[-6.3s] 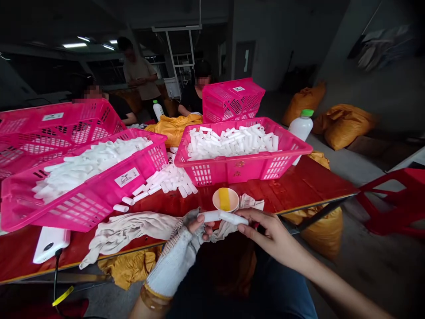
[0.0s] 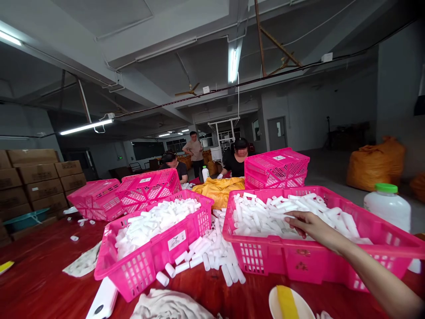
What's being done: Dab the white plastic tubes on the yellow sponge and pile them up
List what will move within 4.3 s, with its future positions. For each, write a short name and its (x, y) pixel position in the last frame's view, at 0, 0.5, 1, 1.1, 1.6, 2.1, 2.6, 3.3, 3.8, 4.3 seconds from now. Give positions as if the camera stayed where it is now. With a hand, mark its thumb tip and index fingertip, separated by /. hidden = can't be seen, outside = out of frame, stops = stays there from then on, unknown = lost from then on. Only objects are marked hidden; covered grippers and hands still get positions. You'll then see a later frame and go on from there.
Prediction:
white plastic tube: (290, 219) (292, 219) (300, 204) (311, 221) (309, 306) (307, 312) (304, 316) (303, 315) (303, 316) outside
right hand: (284, 218)/(290, 228) (284, 217)/(282, 220) (309, 211)/(302, 211) (321, 232)/(310, 222) (323, 316)/(304, 296) outside/(302, 304) outside/(300, 309) outside/(302, 308) outside/(305, 315) outside

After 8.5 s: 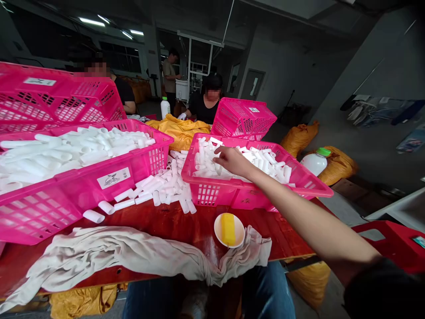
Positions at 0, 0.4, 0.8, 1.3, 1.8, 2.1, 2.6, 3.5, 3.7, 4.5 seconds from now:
white plastic tube: hidden hidden (247, 211) (238, 213) (238, 214) (238, 214) (237, 215) (237, 220) (243, 211) (245, 235)
right hand: (216, 163)/(216, 160) (216, 164)/(218, 159) (255, 210)/(244, 204) (245, 218)/(236, 209) (244, 219)/(235, 212) (243, 219)/(236, 213) (242, 220)/(234, 217) (242, 223)/(234, 216) (251, 225)/(244, 213) (257, 257)/(240, 238)

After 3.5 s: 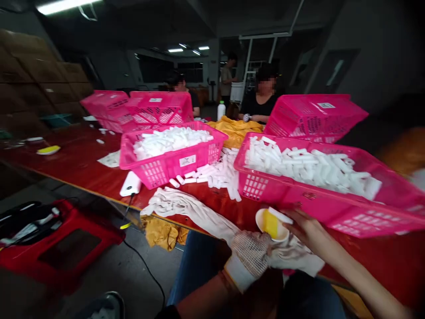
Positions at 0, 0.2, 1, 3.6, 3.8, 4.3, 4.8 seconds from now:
white plastic tube: (280, 215) (288, 208) (285, 213) hidden hidden hidden hidden
white plastic tube: hidden hidden hidden hidden hidden (319, 161) (306, 223)
left hand: (268, 247)/(264, 246) (238, 221)/(237, 219) unknown
right hand: (285, 219)/(277, 211) (296, 223)/(289, 210) (293, 230)/(280, 217) unknown

